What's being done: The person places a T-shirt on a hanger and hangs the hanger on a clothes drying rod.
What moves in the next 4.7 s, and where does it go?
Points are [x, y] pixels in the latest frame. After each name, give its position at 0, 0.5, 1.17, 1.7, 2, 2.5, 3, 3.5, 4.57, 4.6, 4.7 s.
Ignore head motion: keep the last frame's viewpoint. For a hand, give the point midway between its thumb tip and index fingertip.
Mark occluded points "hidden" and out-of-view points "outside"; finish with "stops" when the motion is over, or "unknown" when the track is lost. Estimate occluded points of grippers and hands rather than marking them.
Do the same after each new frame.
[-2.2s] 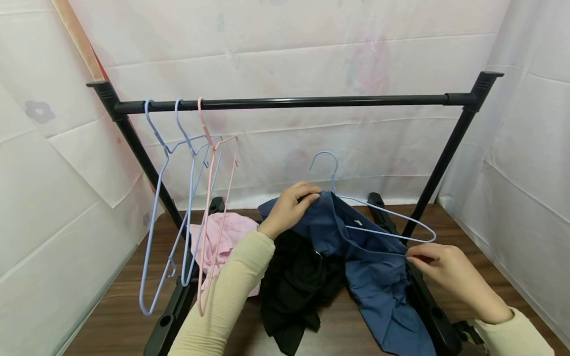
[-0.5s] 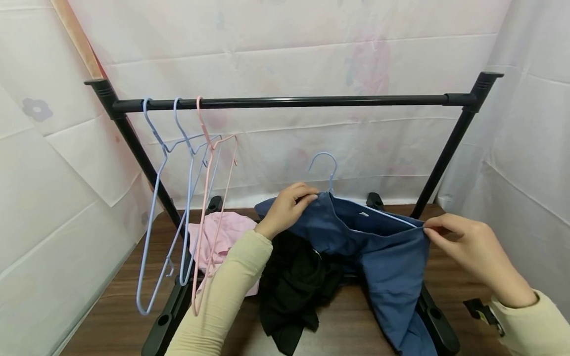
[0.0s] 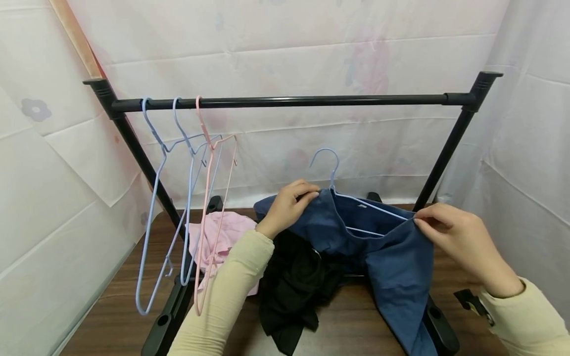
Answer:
light blue hanger: [336, 196] [339, 196] [338, 195] [336, 194] [335, 193] [333, 192] [330, 188] [334, 185] [341, 186] stops
left hand: [313, 194] [316, 193] [314, 191] [314, 191] [312, 190] [310, 189] [308, 187] [312, 184] [310, 183] stops
right hand: [410, 222] [394, 216] [379, 215] [398, 208] [403, 218] [407, 215] [417, 205] [399, 203] stops

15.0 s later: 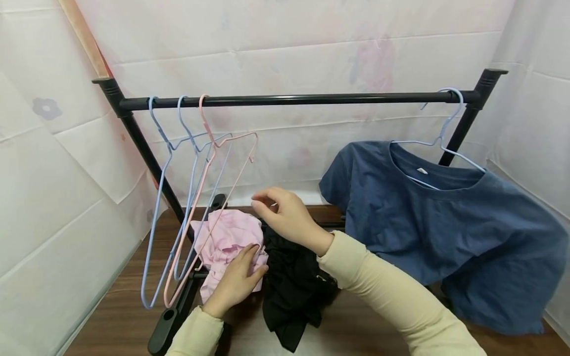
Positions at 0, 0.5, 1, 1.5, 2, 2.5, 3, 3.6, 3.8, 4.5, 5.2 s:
pink hanger: [214, 192] [214, 192] [214, 192] [215, 185] [222, 183] [225, 183] [232, 176] [242, 173] [246, 174] [258, 176] [298, 177]
right hand: [244, 202] [205, 207] [186, 209] [183, 213] [190, 218] [194, 214] [208, 205] [224, 198] [234, 195] [261, 199] [318, 204]

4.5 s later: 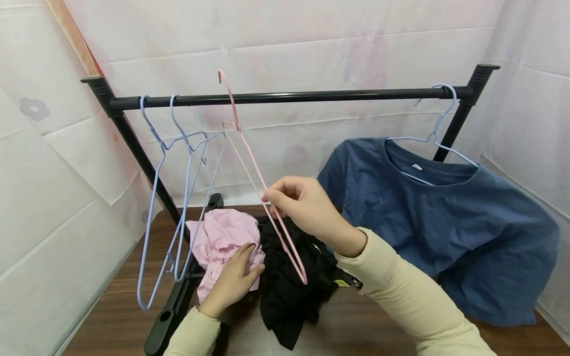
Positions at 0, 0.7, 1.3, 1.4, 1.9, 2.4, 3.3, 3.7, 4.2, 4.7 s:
pink hanger: [253, 175] [294, 175] [306, 177] [305, 180] [314, 190] [331, 199] [346, 206] [351, 208] [358, 209] [363, 209]
right hand: [256, 198] [314, 203] [340, 205] [342, 206] [351, 213] [366, 223] [379, 232] [384, 235] [391, 237] [397, 237]

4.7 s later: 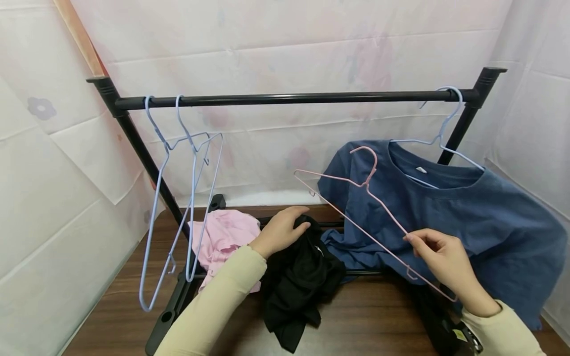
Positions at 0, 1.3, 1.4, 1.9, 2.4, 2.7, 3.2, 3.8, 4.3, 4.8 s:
left hand: [303, 217] [299, 225] [298, 224] [289, 212] [282, 223] [286, 222] [297, 225] [294, 223] [290, 213] [281, 205]
right hand: [401, 240] [403, 243] [403, 244] [404, 244] [404, 245] [404, 246] [405, 246] [405, 247] stops

